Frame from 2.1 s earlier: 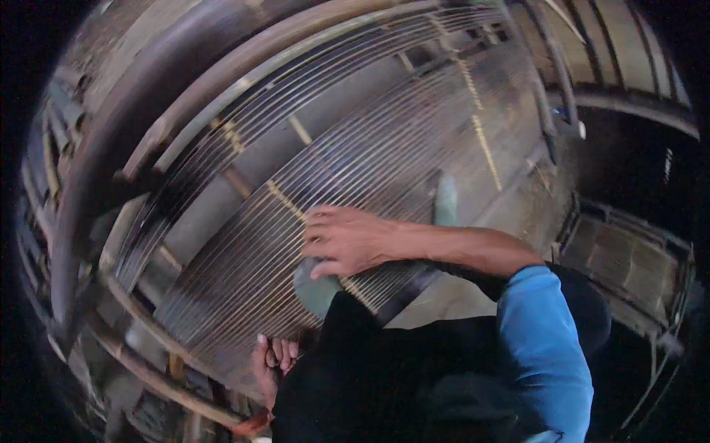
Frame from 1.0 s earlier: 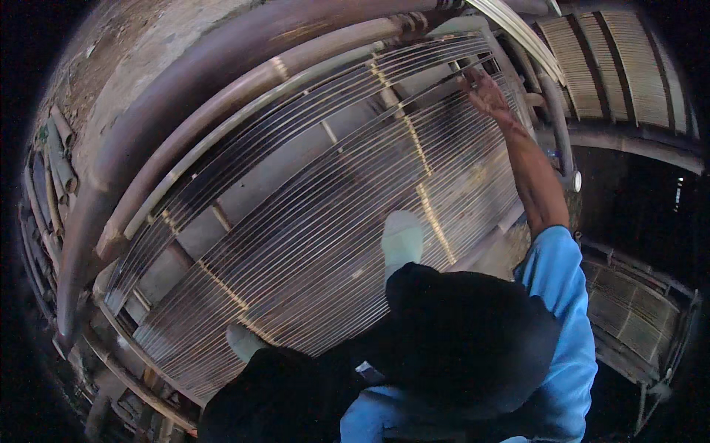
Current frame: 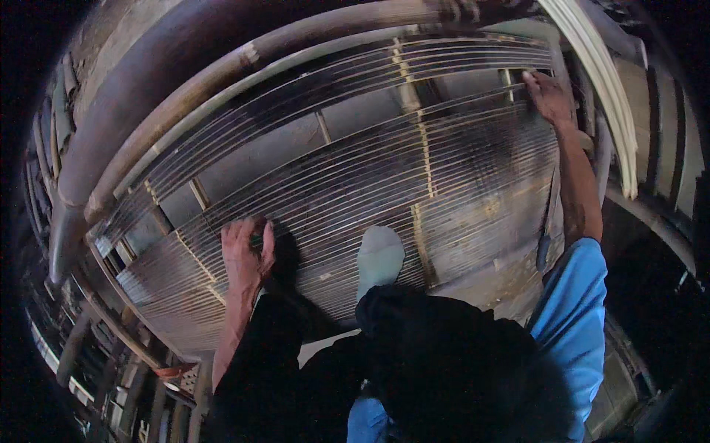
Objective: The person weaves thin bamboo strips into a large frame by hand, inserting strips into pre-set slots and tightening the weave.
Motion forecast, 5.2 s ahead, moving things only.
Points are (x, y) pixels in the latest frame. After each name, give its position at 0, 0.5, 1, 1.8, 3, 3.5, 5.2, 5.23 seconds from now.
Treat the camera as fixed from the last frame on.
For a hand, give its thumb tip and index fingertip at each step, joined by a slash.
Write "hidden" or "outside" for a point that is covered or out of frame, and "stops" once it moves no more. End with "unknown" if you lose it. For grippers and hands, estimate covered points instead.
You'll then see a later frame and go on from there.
thin dark bamboo strip: (331, 145) (330, 149) (317, 160) (332, 147) hidden hidden hidden hidden
thin orange binding cord: hidden hidden hidden (337, 174) (328, 121) (328, 132) (256, 277) (255, 279)
left hand: (266, 226)/(260, 217) (251, 200)/(233, 185) (271, 182)/(259, 179) (286, 176)/(278, 171) (224, 175)/(222, 171) (323, 138)/(318, 128) (151, 394)/(165, 391) (150, 395)/(164, 391)
right hand: (533, 80)/(540, 75) (535, 79)/(540, 81) (539, 83)/(542, 77) (371, 129)/(369, 114) (348, 128)/(351, 122) (338, 130)/(339, 122) (291, 231)/(303, 219) (289, 232)/(304, 221)

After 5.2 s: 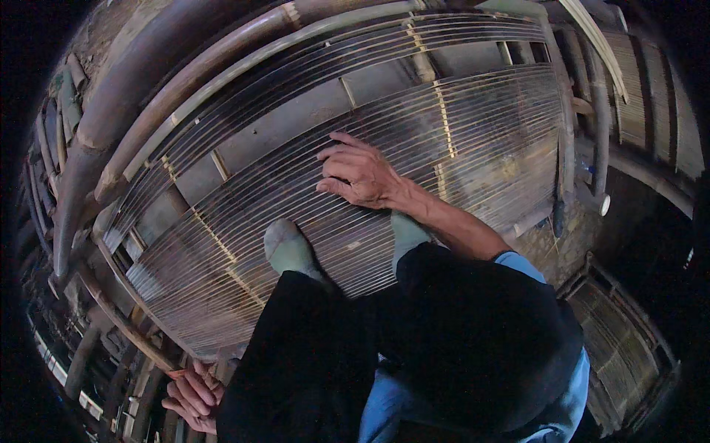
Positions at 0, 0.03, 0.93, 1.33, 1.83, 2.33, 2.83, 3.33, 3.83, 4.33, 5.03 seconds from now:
thin orange binding cord: hidden hidden (518, 98) (512, 90) (539, 63) (478, 61) (526, 102) (521, 136) (485, 76) (488, 71) (514, 122)
left hand: (158, 386)/(176, 381) (158, 388)/(175, 382) (156, 231)/(146, 232) (407, 135)/(410, 115) (463, 61)/(463, 63) (480, 61)/(469, 60) (486, 60)/(477, 60) (483, 54)/(483, 58) (492, 58)/(491, 68) (499, 70)/(484, 73) (435, 51)/(439, 26)
right hand: (323, 189)/(335, 177) (321, 190)/(336, 178) (506, 97)/(518, 93) (507, 102)/(508, 102) (553, 76)/(547, 68) (499, 63)/(492, 54) (571, 136)/(562, 139) (567, 232)/(562, 230) (509, 81)/(516, 83) (550, 75)/(543, 88) (564, 191)/(553, 197)

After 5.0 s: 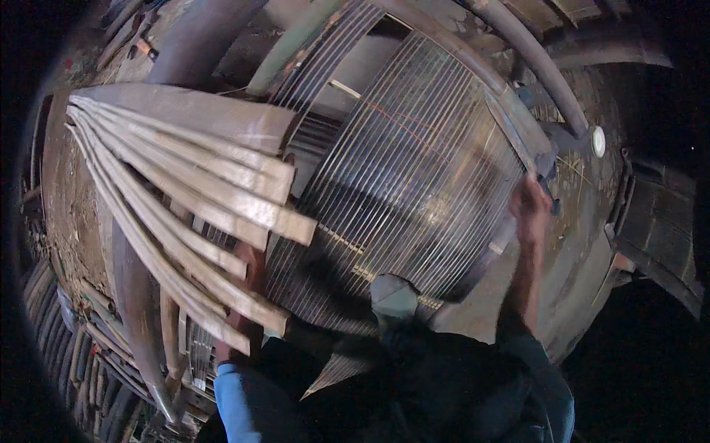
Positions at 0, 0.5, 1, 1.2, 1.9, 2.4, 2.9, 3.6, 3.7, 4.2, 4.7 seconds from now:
thin dark bamboo strip: hidden hidden (274, 227) (271, 249) (274, 254) hidden hidden hidden hidden hidden hidden
thin orange binding cord: (427, 142) (424, 135) hidden hidden hidden (398, 109) (379, 76) (384, 111) (382, 111) (420, 120) (436, 133)
left hand: (298, 148)/(279, 124) (317, 180)/(305, 161) (262, 262)/(249, 257) (262, 273)/(254, 269) (261, 276)/(260, 275) (300, 242)/(286, 229) (320, 161)/(322, 150) (347, 96)/(350, 99) (347, 96)/(351, 99) (350, 112)/(341, 112) (347, 109)/(342, 112)
right hand: (533, 178)/(524, 192) (523, 188)/(534, 177) (331, 140)/(331, 121) (315, 162)/(329, 148) (354, 107)/(364, 81) (396, 115)/(405, 119) (386, 89)/(381, 80) (367, 87)/(364, 80) (372, 85)/(371, 80) (497, 148)/(486, 166) (568, 197)/(550, 203)

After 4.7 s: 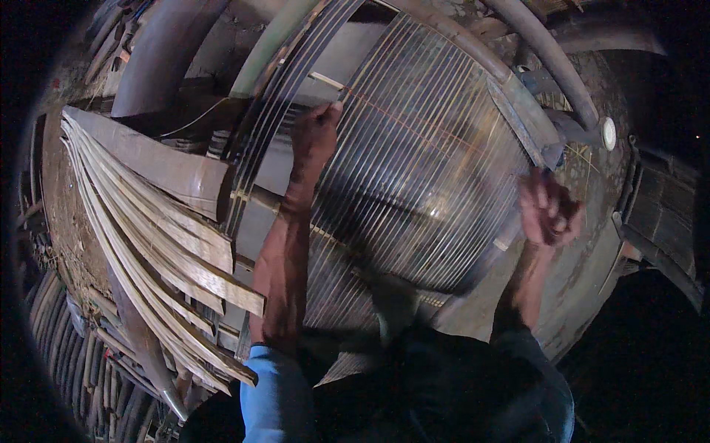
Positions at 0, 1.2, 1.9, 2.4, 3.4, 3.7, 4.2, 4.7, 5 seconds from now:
thin orange binding cord: hidden hidden hidden (287, 291) (233, 288) (265, 234) (254, 256) (296, 310) (297, 327)
thin orange binding cord: (427, 127) (359, 88) hidden hidden hidden hidden hidden (355, 154) hidden
left hand: (330, 105)/(326, 108) (346, 98)/(341, 110) (321, 131)/(321, 129) (230, 371)/(226, 362) (225, 333)/(229, 330) (258, 256)/(257, 253) (260, 275)/(251, 267) (322, 388)/(331, 394) (314, 403)/(322, 407)
right hand: (572, 196)/(553, 203) (387, 44)/(391, 69) (480, 144)/(479, 137) (286, 270)/(268, 277) (244, 264)/(248, 247) (262, 239)/(259, 231) (258, 266)/(258, 260) (261, 252)/(271, 230) (268, 250)/(278, 226)

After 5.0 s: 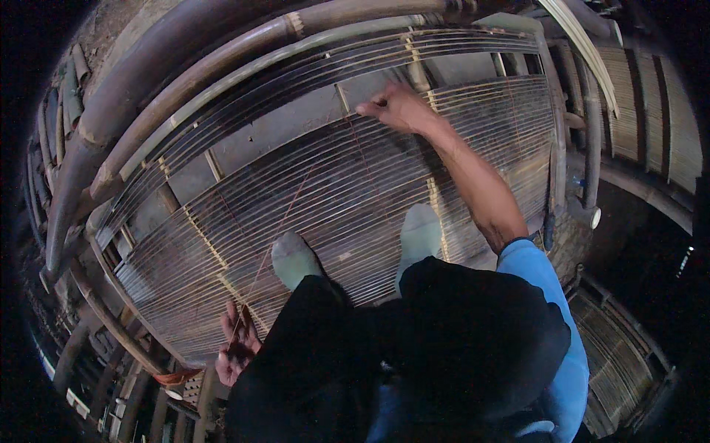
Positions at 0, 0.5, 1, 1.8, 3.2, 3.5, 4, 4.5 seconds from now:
thin orange binding cord: (284, 219) (308, 223) hidden hidden hidden hidden hidden hidden
thin orange binding cord: (230, 210) (230, 210) (230, 210) (218, 206) (213, 160) (210, 166) (190, 222) (173, 250)
left hand: (246, 329)/(251, 340) (256, 338)/(258, 341) (283, 352)/(282, 352) (220, 228)/(221, 233) (211, 180)/(212, 171) (211, 173)/(211, 156) (203, 256)/(192, 237) (158, 351)/(175, 355)
right hand: (357, 112)/(369, 107) (324, 187)/(333, 166) (265, 178)/(270, 157) (250, 173)/(258, 158) (232, 166)/(234, 161) (240, 162)/(240, 157) (228, 166)/(229, 156) (229, 174)/(237, 162)

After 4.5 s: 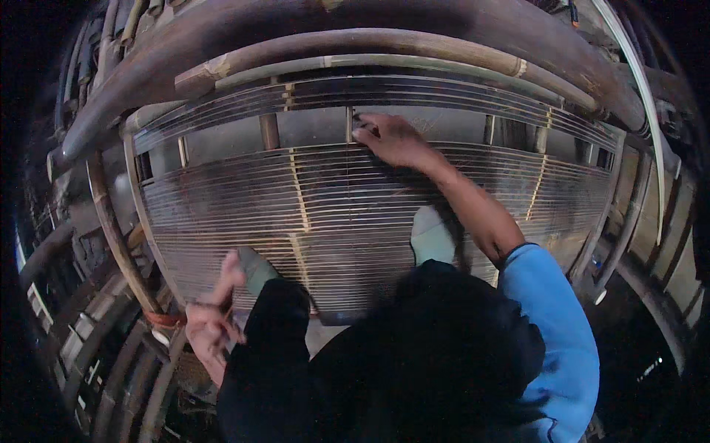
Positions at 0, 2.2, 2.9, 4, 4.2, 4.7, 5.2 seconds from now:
thin orange binding cord: hidden (177, 193) (162, 254) (191, 149) (178, 171) (168, 223) (153, 214)
left hand: (215, 310)/(238, 319) (146, 219)/(156, 216) (94, 360)/(91, 355) (171, 158)/(173, 135) (180, 168)/(178, 138) (126, 279)/(121, 269) (106, 258)/(117, 269)
right hand: (353, 138)/(358, 129) (212, 165)/(224, 155) (205, 156)/(221, 148) (206, 147)/(208, 145) (168, 173)/(171, 174) (214, 155)/(229, 145) (222, 150)/(239, 141)

